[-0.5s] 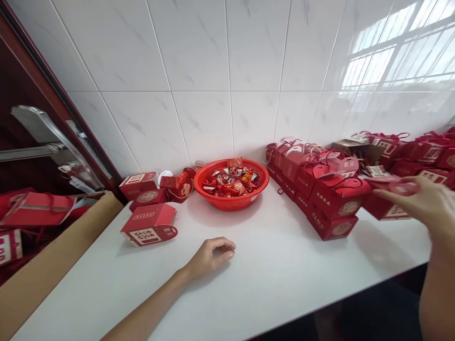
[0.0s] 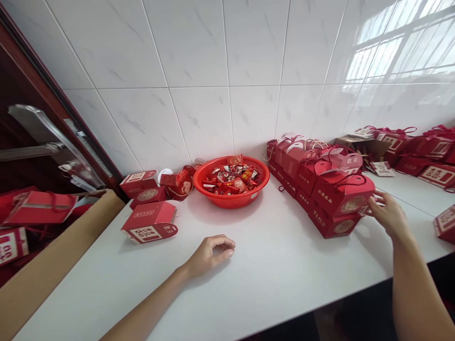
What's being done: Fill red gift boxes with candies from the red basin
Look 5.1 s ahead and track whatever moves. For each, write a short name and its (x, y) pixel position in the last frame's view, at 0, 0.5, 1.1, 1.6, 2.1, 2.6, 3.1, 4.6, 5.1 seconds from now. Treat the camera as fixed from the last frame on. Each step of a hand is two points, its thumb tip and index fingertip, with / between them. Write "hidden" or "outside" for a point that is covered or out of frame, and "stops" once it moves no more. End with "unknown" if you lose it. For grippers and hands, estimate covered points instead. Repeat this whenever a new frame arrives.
red gift box with white interior: (151, 223) (151, 223) (142, 218) (187, 218) (215, 225) (219, 231) (230, 228) stops
left hand: (234, 251)/(234, 253) (225, 246)/(229, 245) (156, 232)/(155, 202) (175, 207)/(177, 192) (200, 208)/(204, 203) (198, 250)/(204, 208) (211, 236)/(209, 204) (229, 199)/(231, 197) (232, 178)/(236, 171)

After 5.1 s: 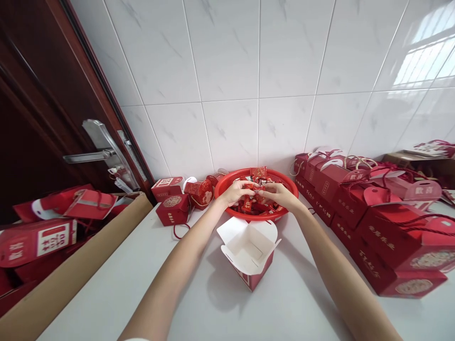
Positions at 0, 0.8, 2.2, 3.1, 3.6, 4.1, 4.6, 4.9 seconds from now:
red candy packet with white edge: hidden hidden (255, 188) (265, 185) (259, 185) (257, 188) stops
left hand: (256, 194)/(261, 186) (254, 185)/(256, 181) (258, 198)/(260, 187) (254, 197)/(260, 188) (250, 188)/(250, 184) (250, 202)/(249, 192) (242, 213)/(242, 204) (246, 201)/(245, 200)
right hand: (256, 191)/(257, 193) (261, 199)/(260, 195) (259, 188)/(264, 190) (265, 181)/(271, 186) (263, 188)/(266, 189) (264, 190)/(265, 192) (263, 192)/(264, 194) (262, 193)/(263, 195)

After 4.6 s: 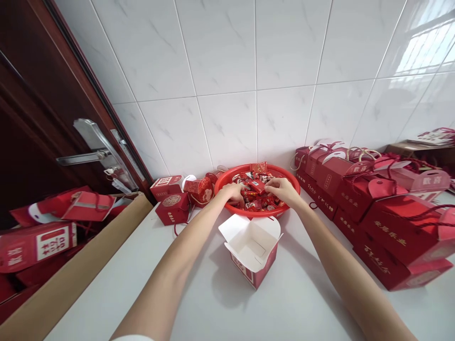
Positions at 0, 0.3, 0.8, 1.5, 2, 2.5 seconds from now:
red candy packet with white edge: (258, 187) (257, 186) (256, 182) (264, 183) (265, 181) (268, 180)
left hand: (243, 210)/(242, 200) (246, 198)/(245, 197) (250, 196)/(254, 193) (241, 201)/(242, 200) (241, 209)/(244, 206) (252, 190)/(251, 184)
right hand: (264, 188)/(265, 190) (263, 189)/(264, 191) (258, 188)/(260, 188) (264, 183)/(272, 184) (264, 180)/(271, 182) (268, 174)/(270, 179)

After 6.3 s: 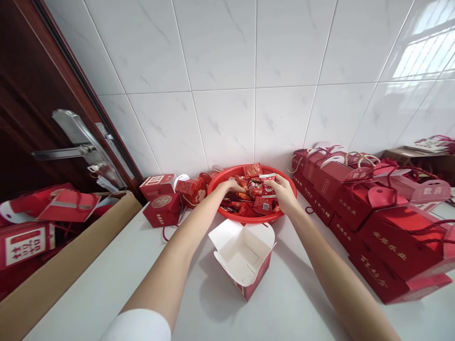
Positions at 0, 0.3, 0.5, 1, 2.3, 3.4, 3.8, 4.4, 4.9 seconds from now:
left hand: (244, 181)/(241, 180) (244, 188)/(241, 189) (242, 195)/(242, 193) (249, 195)/(246, 193) (246, 184)/(246, 173) (243, 160)/(246, 150) (241, 182)/(247, 178) (250, 181)/(250, 182) (248, 181)/(243, 177)

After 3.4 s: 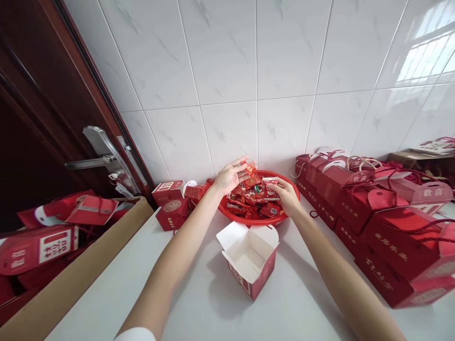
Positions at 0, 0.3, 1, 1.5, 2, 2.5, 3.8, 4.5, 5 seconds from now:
red candy packet with white edge: (271, 183) (274, 182) (273, 183) (274, 184) (273, 184) (271, 182) (251, 206) (252, 265) (252, 265)
red candy packet with round white emblem: hidden hidden hidden hidden hidden (253, 183) (241, 261) stops
left hand: (247, 166)/(250, 156) (246, 186)/(251, 183) (255, 185)/(255, 186) (252, 186)/(247, 182) (253, 185)/(248, 183) (254, 178)/(249, 174) (239, 206)/(240, 204) (244, 213)/(246, 215) (245, 204)/(251, 197)
right hand: (266, 184)/(265, 182) (269, 182)/(269, 181) (269, 182)/(270, 182) (269, 182)/(269, 181) (268, 182)/(268, 181) (266, 180)/(264, 178) (242, 217)/(247, 221) (270, 196)/(270, 195) (278, 186)/(276, 188)

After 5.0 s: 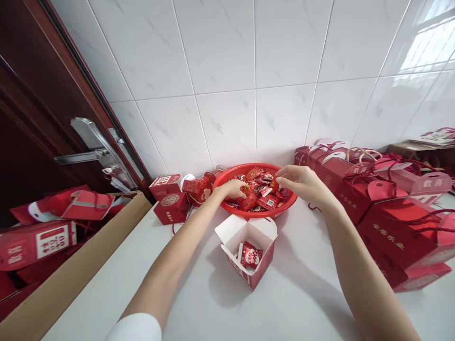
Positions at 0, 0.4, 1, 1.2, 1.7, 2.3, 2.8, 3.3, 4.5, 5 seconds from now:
red gift box with white interior: (248, 250) (248, 250) (248, 250) (248, 250) (248, 250) (248, 250) (250, 251) (257, 266) (253, 260) (256, 256)
red candy packet with white edge: (251, 256) (251, 256) (251, 256) (251, 256) (251, 256) (251, 256) (253, 258) (256, 262) (248, 251) (258, 267)
red and white patterned candy packet: hidden (258, 188) (262, 187) (259, 178) (260, 187) (259, 184) (261, 188) stops
left hand: (244, 197)/(249, 190) (253, 193)/(257, 188) (256, 182)/(256, 184) (254, 181)/(260, 179) (253, 189)/(257, 179) (247, 191)/(248, 180) (231, 252)/(238, 233) (231, 272)/(249, 240) (230, 253)/(252, 231) (234, 251)/(249, 229)
right hand: (277, 179)/(276, 180) (264, 188)/(263, 189) (264, 187)/(264, 183) (261, 179)/(262, 180) (261, 186)/(263, 178) (261, 185)/(263, 185) (261, 187)/(266, 185) (261, 188)/(264, 185) stops

